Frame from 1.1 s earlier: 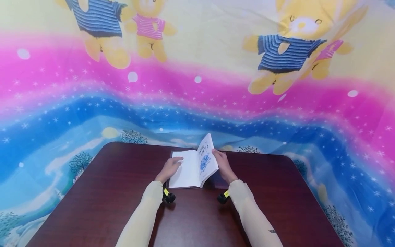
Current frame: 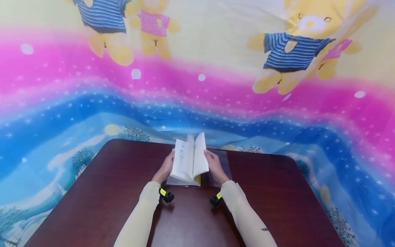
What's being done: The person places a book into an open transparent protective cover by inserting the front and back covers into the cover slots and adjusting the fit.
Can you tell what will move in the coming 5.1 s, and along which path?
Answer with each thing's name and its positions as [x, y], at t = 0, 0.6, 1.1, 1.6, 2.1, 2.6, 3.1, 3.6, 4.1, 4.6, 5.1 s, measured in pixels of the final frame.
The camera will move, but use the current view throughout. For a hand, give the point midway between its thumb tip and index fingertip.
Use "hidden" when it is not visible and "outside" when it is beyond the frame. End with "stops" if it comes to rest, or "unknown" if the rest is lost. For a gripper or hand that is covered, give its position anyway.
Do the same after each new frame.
left hand: [177, 149] [175, 151] [176, 151] [176, 153] [175, 151] [177, 156] [176, 162] [177, 162] [196, 150] [204, 148] [211, 154]
right hand: [205, 150] [202, 151] [199, 152] [198, 152] [197, 151] [197, 154] [204, 154] [210, 152] [208, 150] [212, 159] [220, 175]

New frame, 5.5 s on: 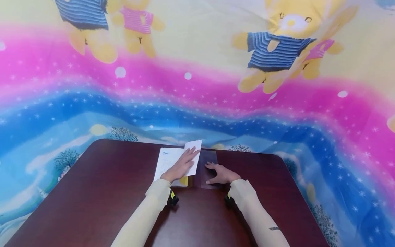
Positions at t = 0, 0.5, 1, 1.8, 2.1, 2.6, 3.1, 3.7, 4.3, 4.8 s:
left hand: [199, 155] [200, 159] [198, 164] stops

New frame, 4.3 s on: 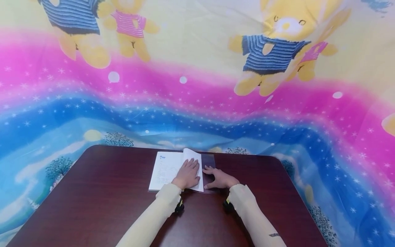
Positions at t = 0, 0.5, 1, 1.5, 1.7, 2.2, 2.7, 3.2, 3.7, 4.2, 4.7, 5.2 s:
left hand: [202, 171] [202, 170] [197, 165] [196, 164] [196, 164] [197, 165] [199, 168] stops

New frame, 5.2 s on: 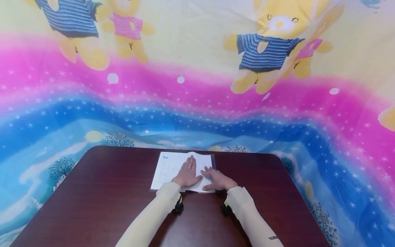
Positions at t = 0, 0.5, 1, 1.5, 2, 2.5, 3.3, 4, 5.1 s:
yellow paperback book: [183, 171] [184, 172] [185, 172] [187, 172] [187, 172] [186, 172] [186, 171] [186, 170] [174, 172]
transparent plastic book cover: [184, 172] [184, 172] [184, 172] [184, 172] [184, 172] [185, 172] [185, 171] [185, 171] [174, 171]
left hand: [200, 167] [201, 169] [202, 168] [203, 169] [202, 167] [201, 165] [198, 164] [197, 161] [181, 155]
right hand: [203, 180] [202, 181] [203, 181] [204, 180] [218, 168] [215, 171] [214, 169] [210, 161] [187, 155]

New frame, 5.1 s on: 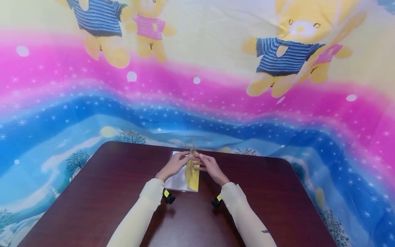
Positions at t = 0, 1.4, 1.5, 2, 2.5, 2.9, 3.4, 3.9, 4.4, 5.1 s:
yellow paperback book: [186, 170] [183, 170] [184, 171] [184, 173] [190, 169] [195, 160] [201, 151] [203, 153] [204, 160] [206, 163]
transparent plastic book cover: [186, 169] [183, 170] [184, 171] [184, 173] [190, 169] [195, 160] [201, 151] [203, 153] [204, 160] [205, 163]
left hand: [193, 154] [175, 172] [175, 173] [176, 175] [181, 168] [205, 171] [209, 160] [196, 151] [195, 156] [195, 162]
right hand: [198, 155] [202, 163] [202, 162] [197, 160] [203, 155] [211, 150] [212, 143] [219, 155] [217, 161] [219, 163]

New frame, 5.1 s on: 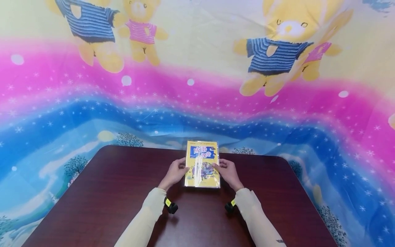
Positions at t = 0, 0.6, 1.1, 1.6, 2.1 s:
left hand: [191, 163] [190, 165] [192, 168] [193, 170] [192, 173]
right hand: [215, 163] [215, 167] [215, 169] [215, 171] [214, 174]

